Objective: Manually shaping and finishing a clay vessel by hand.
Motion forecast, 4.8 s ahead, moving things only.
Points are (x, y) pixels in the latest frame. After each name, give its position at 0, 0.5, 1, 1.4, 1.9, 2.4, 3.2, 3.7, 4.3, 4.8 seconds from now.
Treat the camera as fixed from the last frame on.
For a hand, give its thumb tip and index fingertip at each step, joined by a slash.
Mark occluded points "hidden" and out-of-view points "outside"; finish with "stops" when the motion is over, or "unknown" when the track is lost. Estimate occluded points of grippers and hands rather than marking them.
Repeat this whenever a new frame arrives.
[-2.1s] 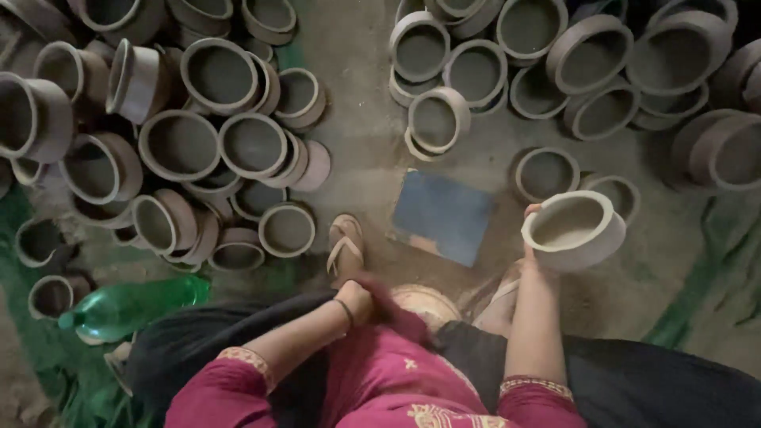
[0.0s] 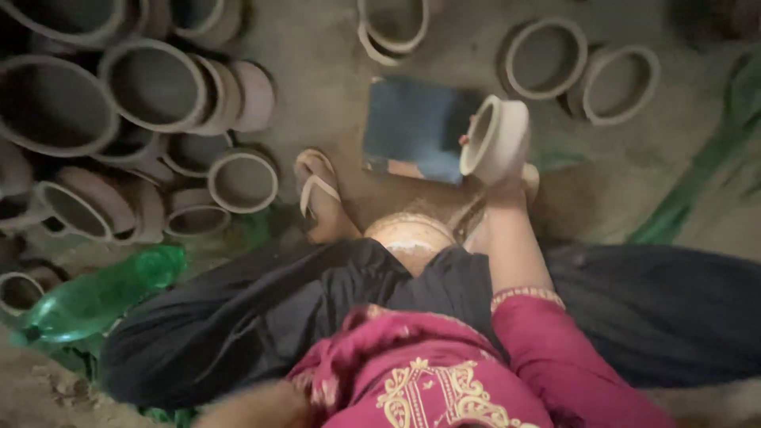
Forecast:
small clay pot: (496, 140) (447, 139) (426, 138) (423, 149) (423, 152) (429, 151) (437, 139) (421, 135) (441, 146) (432, 142)
metal ring scraper: hidden hidden hidden hidden (440, 126) (440, 126) (456, 151) (464, 153) (472, 155) (437, 137)
blue square work board: (419, 128) (419, 128) (419, 128) (431, 140) stops
right hand: (520, 127)/(498, 111) (488, 131)/(489, 122) (457, 127)/(462, 118) (452, 111)/(457, 99) (451, 122)/(452, 115) (439, 129)/(453, 107) (446, 154)/(462, 128) (422, 149)/(414, 123) (464, 149)/(474, 130) (431, 144)/(428, 115)

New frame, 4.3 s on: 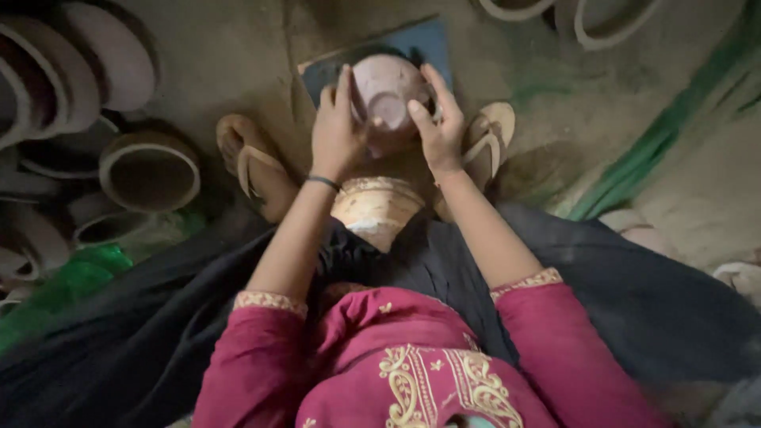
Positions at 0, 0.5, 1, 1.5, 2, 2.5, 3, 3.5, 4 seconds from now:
small clay pot: (388, 93) (376, 88) (382, 95) (363, 85) (376, 96) (364, 89) (373, 106) (370, 86) (353, 77)
metal ring scraper: (428, 105) (380, 87) (433, 108) (361, 83) (427, 114) (380, 92) (389, 101) (398, 110) hidden
left hand: (381, 123)/(337, 70) (398, 129)/(345, 70) (378, 116)/(328, 64) (399, 116)/(344, 60) (378, 114)/(324, 72) (388, 123)/(324, 73) (369, 118)/(323, 93) (388, 119)/(326, 59) (380, 117)/(331, 66)
right hand: (416, 100)/(428, 66) (373, 98)/(364, 56) (427, 104)/(435, 70) (362, 98)/(346, 52) (425, 105)/(434, 74) (374, 102)/(361, 61) (399, 67)/(393, 40) (386, 113)/(408, 72) (327, 86)/(322, 55)

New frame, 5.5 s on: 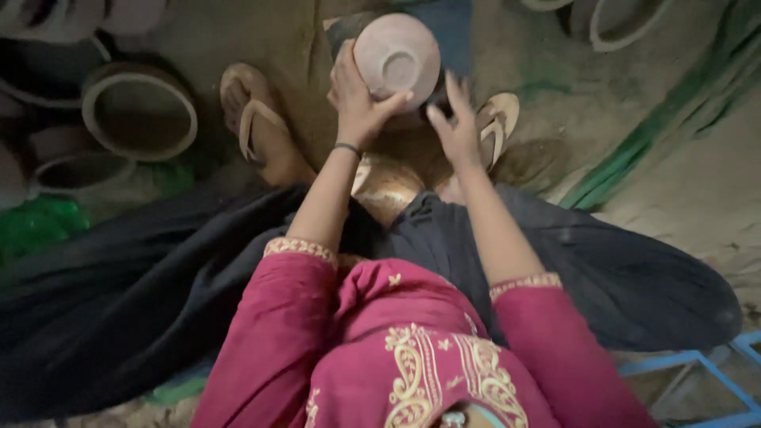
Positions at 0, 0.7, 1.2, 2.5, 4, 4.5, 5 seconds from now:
small clay pot: (397, 59) (403, 51) (401, 59) (403, 52) (399, 51) (399, 51) (406, 73)
metal ring scraper: hidden (400, 68) (409, 104) (397, 68) (536, 77) (514, 78) (476, 59)
left hand: (409, 95)/(348, 41) (403, 96)/(375, 30) (407, 102)/(381, 30) (396, 98)/(374, 31) (383, 89)/(389, 50) (428, 140)/(443, 121) (384, 86)/(368, 82)
right hand: (430, 115)/(449, 79) (381, 78)/(407, 40) (392, 115)/(415, 77) (381, 72)/(409, 34) (545, 73)/(537, 82) (531, 63)/(516, 68) (488, 57)/(477, 50)

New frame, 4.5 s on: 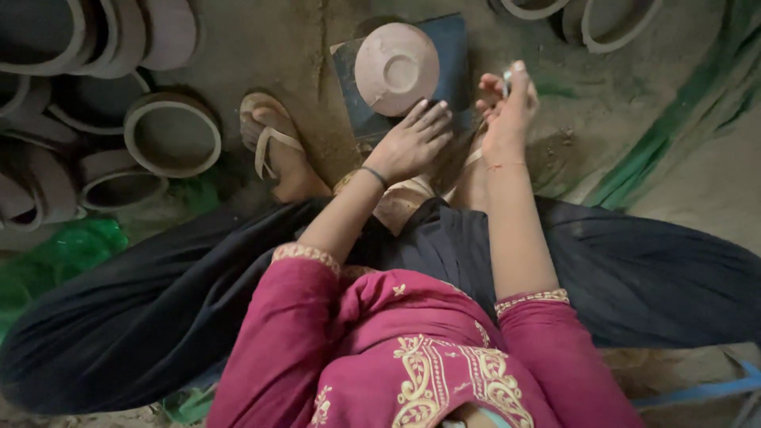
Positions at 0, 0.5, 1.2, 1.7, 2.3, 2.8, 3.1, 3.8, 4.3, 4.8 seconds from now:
small clay pot: (396, 69) (404, 88) (406, 88) (459, 69) (463, 118) (453, 136) (446, 135) (447, 140) (438, 163) (423, 145)
metal ring scraper: (507, 83) (468, 68) (483, 49) (498, 31) (501, 73) (544, 104) (544, 108) (456, 169) (477, 196) (439, 170)
left hand: (430, 149)/(443, 130) (384, 100)/(370, 100) (396, 79)/(373, 71) (434, 46)/(439, 67) (448, 134)/(443, 144) (452, 137)/(426, 145) (449, 128)/(424, 155) (412, 148)/(407, 189) (398, 145)/(397, 182) (399, 146)/(407, 164)
right hand: (521, 66)/(508, 74) (478, 65)/(469, 61) (447, 56)/(446, 62) (524, 16)/(499, 11) (519, 90)/(496, 75) (560, 114)/(546, 77) (551, 128)/(543, 85) (423, 175)/(477, 117) (431, 188)/(484, 145) (400, 173)/(448, 124)

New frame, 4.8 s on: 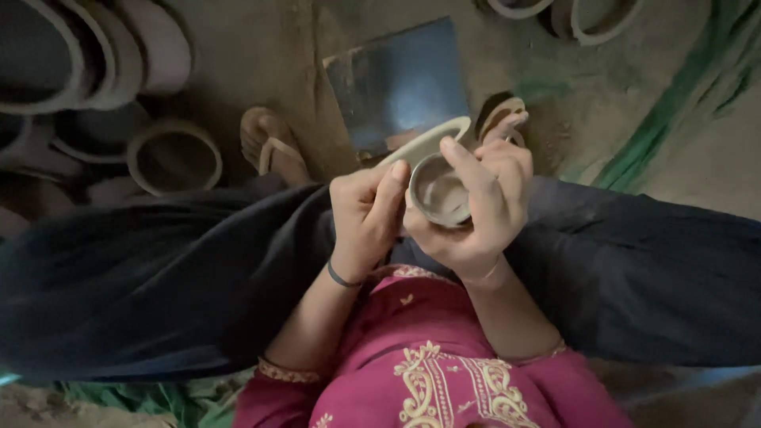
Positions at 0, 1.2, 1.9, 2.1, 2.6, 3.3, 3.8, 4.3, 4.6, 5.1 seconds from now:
small clay pot: (426, 160) (431, 159) (427, 156) (462, 167) (432, 180) (422, 182) (462, 168) (432, 166) (426, 167) (410, 171)
metal ring scraper: (444, 190) (457, 198) (495, 189) (517, 117) (495, 191) (460, 182) (520, 121) (443, 204) (440, 210) (452, 217)
left hand: (401, 165)/(410, 181) (383, 142)/(397, 175) (353, 118)/(396, 117) (414, 170)/(428, 177) (387, 174)/(438, 149) (453, 257)/(474, 217) (431, 227)/(431, 220) (397, 196)/(397, 218) (394, 194)/(395, 221) (395, 182)/(378, 214)
right hand: (405, 195)/(450, 145) (423, 199)/(458, 154) (461, 192)/(497, 147) (510, 128)/(524, 102) (486, 200)/(497, 136) (439, 191)/(437, 131) (532, 121)/(482, 99) (403, 218)/(468, 152) (397, 225)/(448, 163) (423, 225)/(450, 167)

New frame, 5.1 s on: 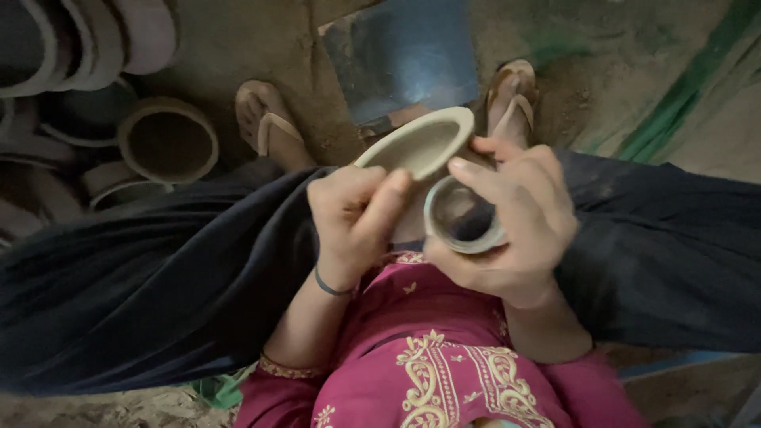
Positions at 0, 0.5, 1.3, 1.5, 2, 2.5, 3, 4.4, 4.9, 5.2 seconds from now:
small clay pot: (419, 160) (460, 167) (397, 141) (404, 138) (410, 134) (417, 146) (429, 174) (422, 155) (399, 146) (412, 144)
metal ring scraper: (465, 214) (510, 95) (444, 190) (427, 178) (428, 167) (465, 194) (466, 192) (446, 192) (427, 178) (442, 129)
left hand: (403, 174)/(386, 206) (449, 206)/(429, 208) (392, 180)/(417, 142) (397, 186)/(419, 142) (369, 174)/(424, 133) (392, 145)/(419, 145) (384, 141)/(424, 137) (388, 144)/(424, 143) (342, 129)/(387, 115) (404, 168)/(415, 189)
right hand: (433, 221)/(463, 160) (528, 93)/(497, 78) (411, 192)/(438, 147) (391, 188)/(425, 139) (396, 170)/(419, 120) (412, 222)/(454, 139) (425, 197)/(449, 152) (400, 203)/(427, 145) (400, 189)/(425, 128) (426, 138)/(437, 88)

